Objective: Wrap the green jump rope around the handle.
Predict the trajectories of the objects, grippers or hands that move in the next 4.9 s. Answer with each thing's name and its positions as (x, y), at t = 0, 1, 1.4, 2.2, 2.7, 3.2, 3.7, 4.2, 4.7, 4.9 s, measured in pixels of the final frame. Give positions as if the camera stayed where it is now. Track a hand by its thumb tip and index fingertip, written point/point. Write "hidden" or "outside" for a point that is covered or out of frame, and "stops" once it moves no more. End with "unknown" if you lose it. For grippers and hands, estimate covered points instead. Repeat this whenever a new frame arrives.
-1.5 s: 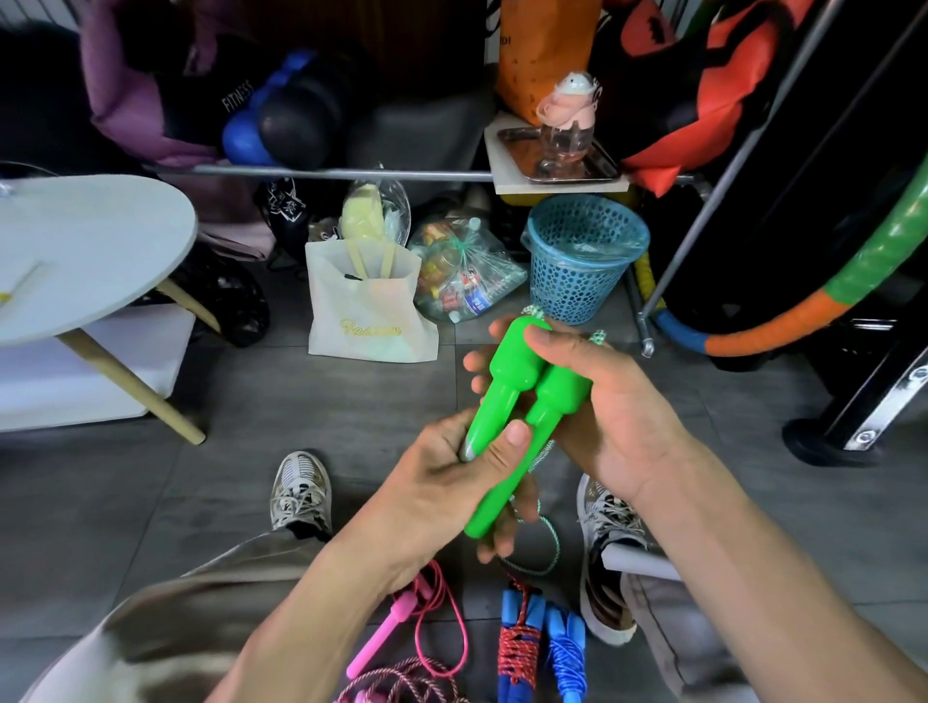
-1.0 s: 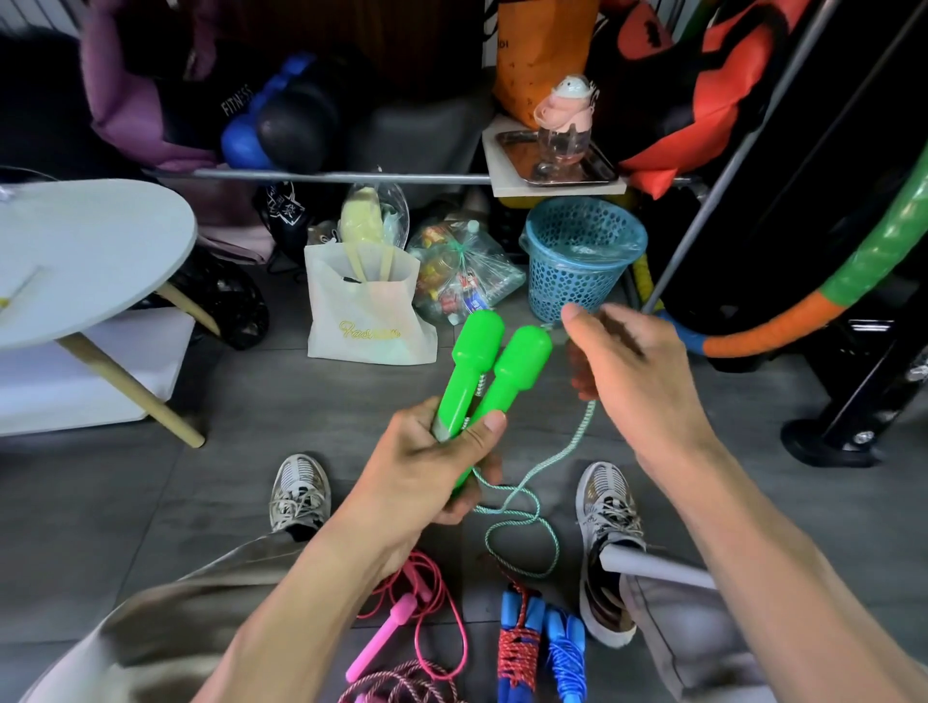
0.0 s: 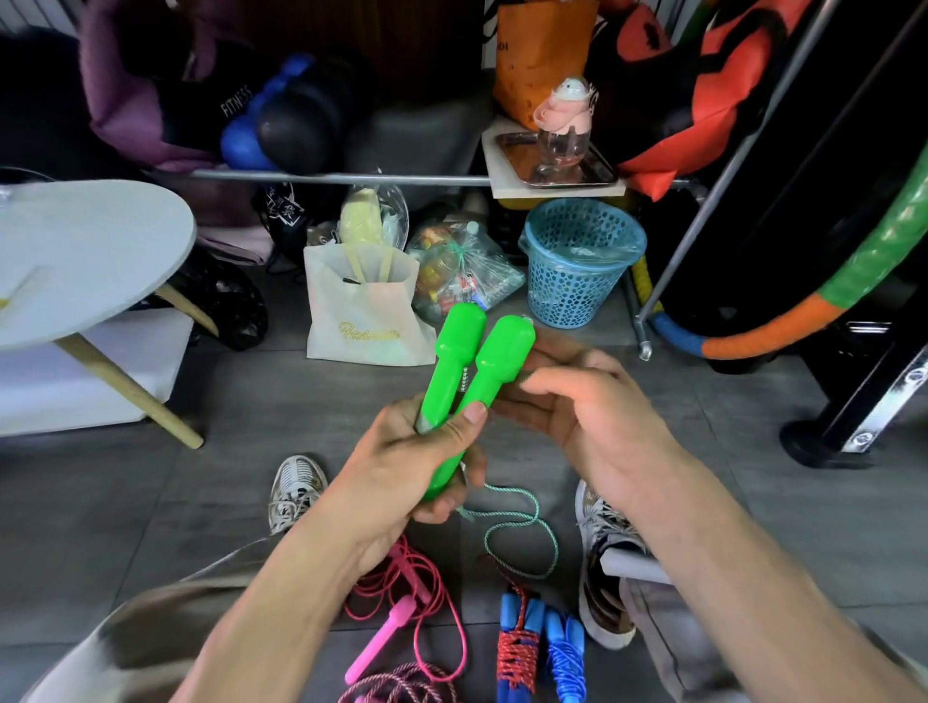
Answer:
green jump rope: (465, 380) (483, 395) (479, 392) (501, 420) (559, 490) (438, 378) (433, 379) (428, 376) (431, 375) (440, 377)
left hand: (484, 411)/(483, 431) (501, 429)/(499, 428) (491, 424)/(480, 449) (493, 460)/(448, 489) (579, 554)/(523, 546) (438, 385)/(467, 438) (442, 393)/(439, 407) (434, 385)/(434, 411) (441, 386)/(430, 419) (449, 393)/(436, 431)
right hand: (506, 390)/(489, 354) (544, 412)/(536, 363) (534, 408)/(502, 379) (530, 373)/(535, 368) (516, 426)/(521, 423) (478, 382)/(494, 407) (471, 387)/(484, 422) (464, 383)/(440, 361) (455, 408)/(454, 367) (451, 419)/(451, 376)

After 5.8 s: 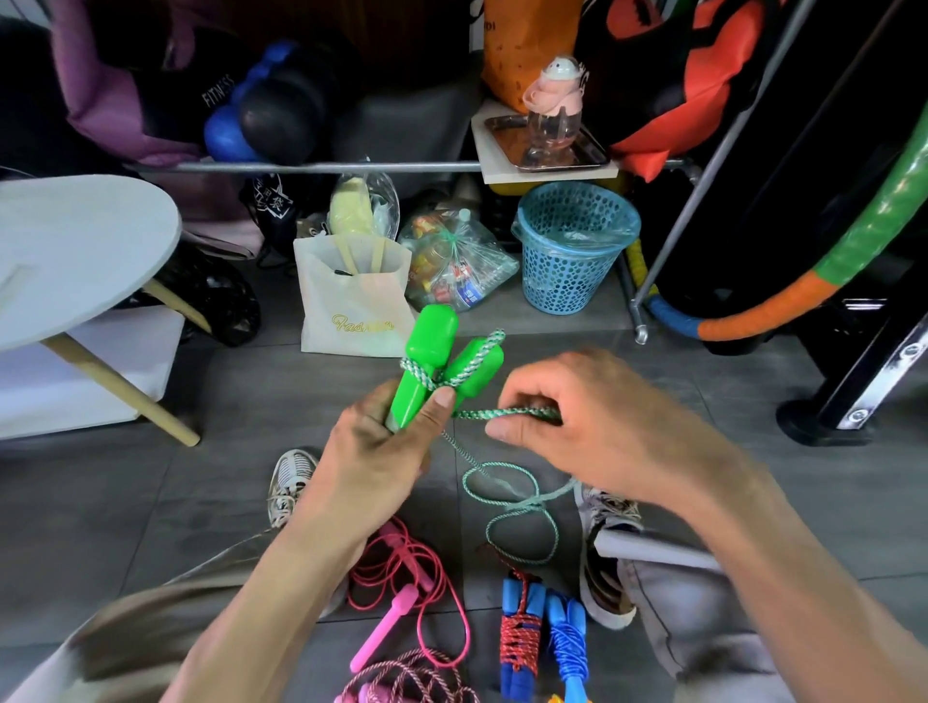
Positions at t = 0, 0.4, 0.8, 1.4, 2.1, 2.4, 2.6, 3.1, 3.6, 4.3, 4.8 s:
green jump rope: (438, 380) (527, 457) (548, 494) (466, 405) (465, 394) (410, 361) (462, 371) (496, 381) (498, 379) (424, 359) (495, 447)
left hand: (449, 386)/(445, 418) (528, 479)/(507, 498) (552, 529)/(521, 548) (503, 474)/(477, 481) (487, 464)/(479, 468) (429, 395)/(407, 420) (458, 434)/(433, 423) (528, 452)/(503, 467) (501, 439)/(516, 457) (431, 393)/(405, 434) (484, 467)/(450, 484)
right hand: (478, 426)/(509, 429) (514, 445)/(536, 413) (515, 449)/(529, 442) (473, 398)/(491, 407) (471, 361)/(499, 409) (457, 392)/(462, 414) (437, 376)/(470, 430) (464, 380)/(475, 413) (483, 374)/(468, 399) (456, 421)/(486, 426) (470, 433)/(491, 402)

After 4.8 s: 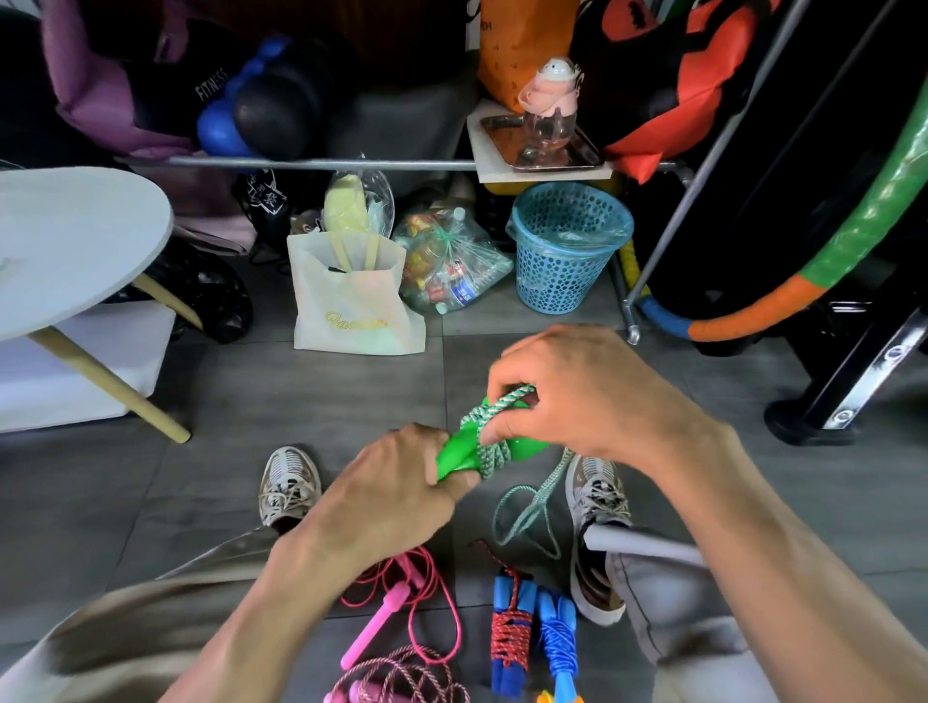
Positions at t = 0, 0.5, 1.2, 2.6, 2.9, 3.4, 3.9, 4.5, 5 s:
green jump rope: (487, 442) (527, 499) (425, 356) (459, 359) (463, 336) (411, 321) (454, 357) (482, 428) (562, 519)
left hand: (476, 462)/(442, 479) (510, 536)/(455, 530) (437, 393)/(408, 436) (476, 409)/(516, 458) (471, 389)/(475, 440) (422, 367)/(445, 412) (448, 403)/(429, 419) (473, 450)/(457, 442) (510, 531)/(491, 515)
right hand: (463, 428)/(483, 397) (480, 455)/(486, 447) (446, 383)/(441, 395) (443, 342)/(438, 393) (449, 333)/(480, 395) (442, 373)/(434, 378) (486, 415)/(492, 426) (464, 429)/(490, 402) (483, 492)/(529, 474)

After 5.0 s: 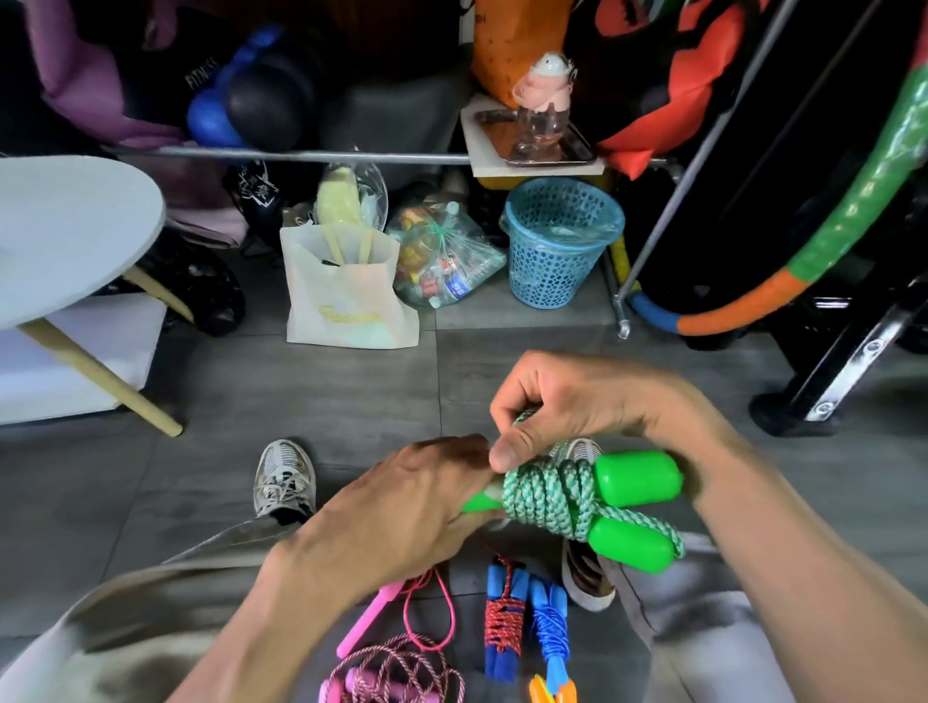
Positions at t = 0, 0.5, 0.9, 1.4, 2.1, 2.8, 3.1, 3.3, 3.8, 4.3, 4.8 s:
green jump rope: (558, 499) (458, 349) (442, 324) (437, 327) (482, 328) (451, 359) (445, 349) (439, 335) (435, 375) (423, 367) (435, 371)
left hand: (508, 512)/(490, 496) (474, 407)/(454, 429) (449, 373)/(423, 409) (461, 385)/(457, 377) (448, 417)/(447, 358) (475, 451)/(469, 413) (480, 425)/(464, 395) (454, 395)/(439, 364) (466, 456)/(451, 393) (417, 408)/(422, 363) (449, 425)/(427, 386)
right hand: (483, 474)/(527, 457) (458, 373)/(464, 386) (453, 355)/(470, 389) (455, 363)/(475, 406) (438, 341)/(461, 400) (438, 378)/(445, 418) (433, 375)/(449, 411) (434, 359)/(457, 402) (413, 412)/(418, 413) (406, 397)/(427, 398) (402, 373)/(411, 403)

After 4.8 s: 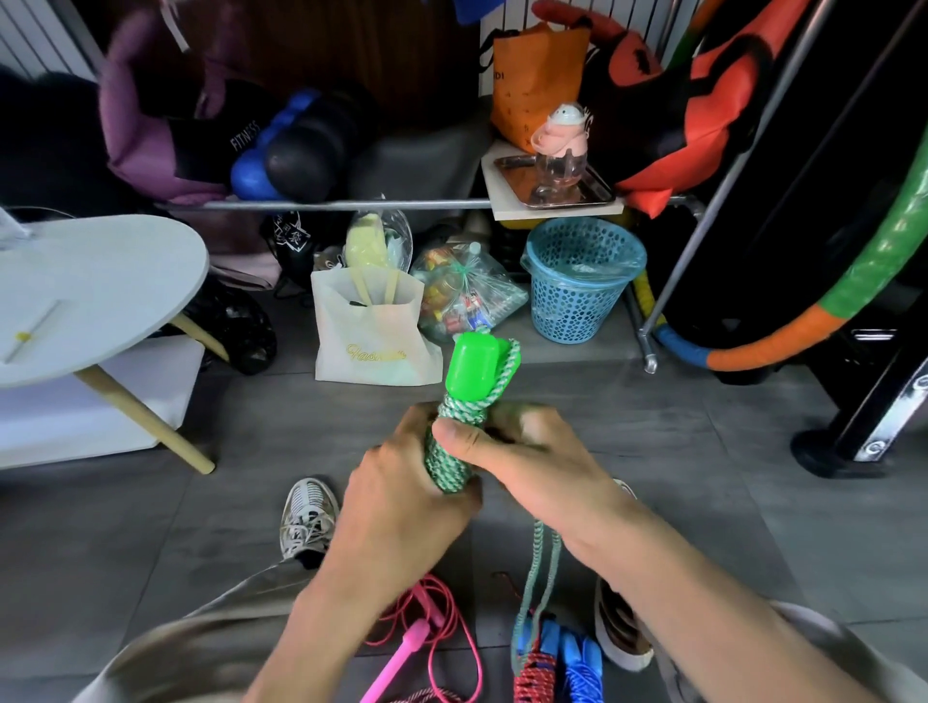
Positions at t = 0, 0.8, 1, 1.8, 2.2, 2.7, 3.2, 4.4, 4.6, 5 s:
green jump rope: (461, 425) (446, 395) (447, 400) (479, 441) (453, 418) (462, 413) (445, 420) (456, 401) (453, 410) (454, 425)
left hand: (475, 478)/(454, 438) (453, 437)/(433, 407) (446, 433)/(423, 390) (519, 533)/(510, 429) (468, 479)/(457, 429) (505, 483)/(489, 421) (452, 471)/(448, 425) (467, 441)/(443, 394) (508, 489)/(486, 425) (495, 478)/(476, 418)
right hand: (430, 430)/(438, 457) (440, 415)/(441, 419) (432, 421)/(438, 445) (483, 436)/(479, 454) (466, 409)/(494, 451) (473, 404)/(491, 447) (460, 426)/(481, 465) (459, 389)/(491, 446) (470, 387)/(476, 440) (476, 406)/(508, 456)

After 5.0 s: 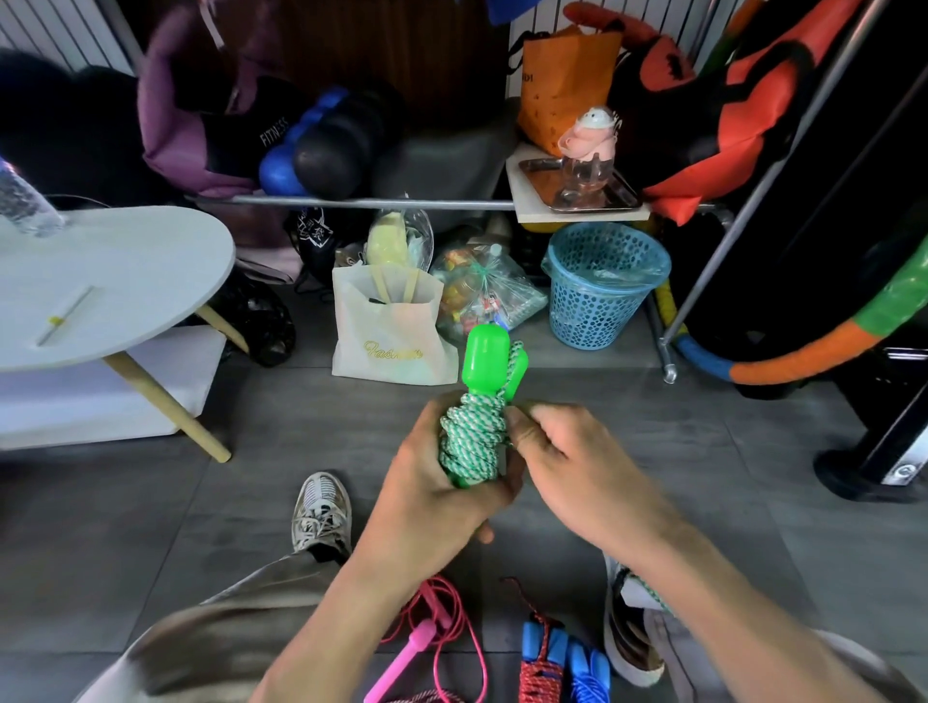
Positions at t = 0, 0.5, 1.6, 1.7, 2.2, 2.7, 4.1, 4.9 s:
green jump rope: (477, 428) (505, 429) (466, 409) (466, 408) (496, 410) (464, 409) (499, 416) (486, 407)
left hand: (516, 483)/(499, 422) (506, 475)/(486, 389) (472, 439)/(448, 382) (466, 442)/(440, 379) (537, 484)/(502, 364) (473, 472)/(457, 367) (504, 476)/(489, 378) (503, 444)/(479, 398)
right hand: (499, 409)/(531, 461) (471, 439)/(490, 452) (467, 411)/(489, 429) (469, 417)/(487, 428) (492, 396)/(487, 424) (485, 430)/(511, 462) (482, 424)/(507, 467) (535, 426)/(534, 412)

